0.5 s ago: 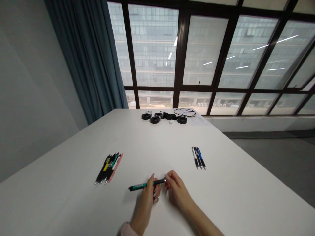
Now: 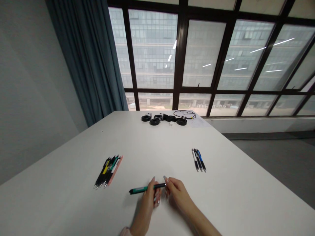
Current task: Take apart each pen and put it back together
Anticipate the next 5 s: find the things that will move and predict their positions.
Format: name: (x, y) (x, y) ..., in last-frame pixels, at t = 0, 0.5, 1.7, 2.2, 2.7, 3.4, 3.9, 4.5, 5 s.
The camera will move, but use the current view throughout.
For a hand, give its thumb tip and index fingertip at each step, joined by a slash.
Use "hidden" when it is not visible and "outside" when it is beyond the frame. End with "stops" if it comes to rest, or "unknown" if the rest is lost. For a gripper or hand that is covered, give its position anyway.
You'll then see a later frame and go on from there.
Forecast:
green and black pen: (147, 189) (147, 189) (147, 188) (147, 188) (147, 187) (155, 178) (155, 178) (191, 161) (192, 159)
right hand: (165, 177)/(168, 193) (166, 177)/(166, 189) (165, 178)/(166, 190) (164, 179)/(166, 192) (161, 184)/(161, 184) (169, 173)/(171, 183) (166, 179)/(165, 173) (193, 163)/(190, 159) (196, 167)/(192, 162)

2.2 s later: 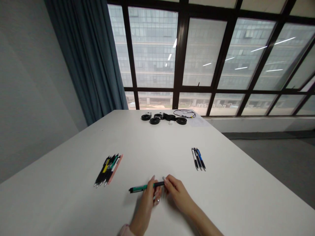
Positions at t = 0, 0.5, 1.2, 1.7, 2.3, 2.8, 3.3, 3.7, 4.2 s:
green and black pen: (147, 187) (146, 186) (155, 177) (155, 177) (191, 160) stops
right hand: (164, 178)/(166, 190) (161, 182)/(161, 182) (169, 172)/(171, 182) (166, 177)/(164, 172) (193, 162)/(190, 158) (195, 166)/(192, 161) (193, 165)/(190, 164) (162, 178)/(166, 190) (162, 182)/(166, 194)

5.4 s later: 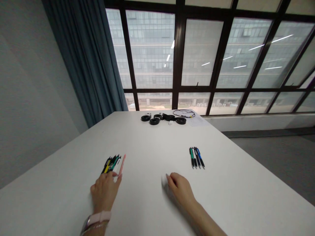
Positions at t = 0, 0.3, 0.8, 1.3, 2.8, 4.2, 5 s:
pink pen barrel: (122, 167) (126, 166) (156, 169) (162, 169) (155, 169) (149, 174) (151, 173)
left hand: (118, 175)/(115, 176) (120, 175)/(118, 179) (152, 175)/(152, 180) (160, 178)/(159, 184) (161, 173)/(161, 182) (160, 174)/(159, 182) (157, 173)/(161, 173)
right hand: (168, 176)/(172, 186) (169, 176)/(172, 186) (168, 176)/(170, 188) (170, 175)/(171, 186) (162, 174)/(163, 190) (165, 172)/(166, 186) (169, 167)/(171, 184)

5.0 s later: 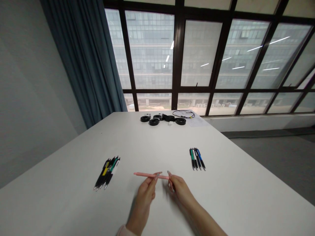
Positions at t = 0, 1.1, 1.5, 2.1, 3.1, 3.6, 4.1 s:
pink pen barrel: (151, 176) (150, 179) (150, 179) (149, 179) (150, 176) (145, 175) (139, 172)
left hand: (157, 175)/(161, 176) (157, 174)/(157, 184) (157, 175)/(157, 185) unknown
right hand: (169, 169)/(171, 186) (168, 173)/(165, 172) (167, 173)/(166, 173) (168, 173)/(165, 172) (165, 175)/(163, 175) (163, 176)/(162, 183) (165, 178)/(169, 183)

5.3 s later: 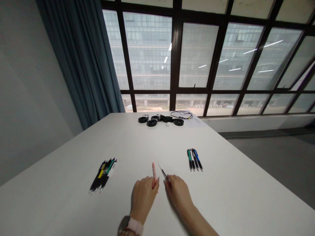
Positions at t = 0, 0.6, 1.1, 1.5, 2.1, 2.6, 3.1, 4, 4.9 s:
left hand: (156, 179)/(154, 188) (155, 179)/(157, 175) (154, 183)/(158, 175) (154, 183)/(159, 173) (159, 185)/(162, 173) (162, 187)/(164, 173) (160, 184)/(164, 174) (147, 178)/(147, 186) (152, 179)/(152, 186)
right hand: (169, 181)/(166, 182) (166, 183)/(163, 184) (169, 178)/(165, 181) (169, 180)/(163, 177) (169, 182)/(163, 179) (170, 182)/(163, 179) (170, 180)/(164, 176) (178, 170)/(175, 167) (161, 178)/(158, 169)

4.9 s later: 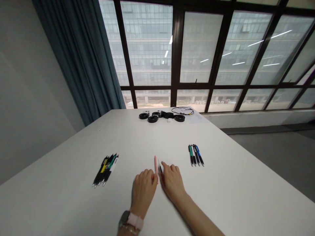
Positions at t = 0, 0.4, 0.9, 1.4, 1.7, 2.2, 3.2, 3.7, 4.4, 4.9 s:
pink pen barrel: (156, 168) (151, 169) (147, 169) (133, 164) (132, 166) (131, 166) (149, 178) (146, 178) (142, 179) (142, 179)
thin black ink refill: (161, 169) (161, 169) (160, 169) (156, 174) (152, 180) (151, 181) hidden hidden hidden hidden
left hand: (154, 174)/(154, 180) (154, 172)/(151, 177) (147, 174)/(143, 179) (140, 163)/(143, 169) (138, 164)/(141, 168) (137, 164)/(140, 167) (163, 176)/(164, 177) unknown
right hand: (163, 173)/(160, 164) (162, 174)/(159, 166) (165, 174)/(159, 166) (161, 179)/(156, 169) (158, 184)/(152, 175) (158, 186)/(151, 177) (170, 166)/(171, 162) (166, 169)/(167, 165) (169, 169)/(171, 164) (171, 172)/(166, 170)

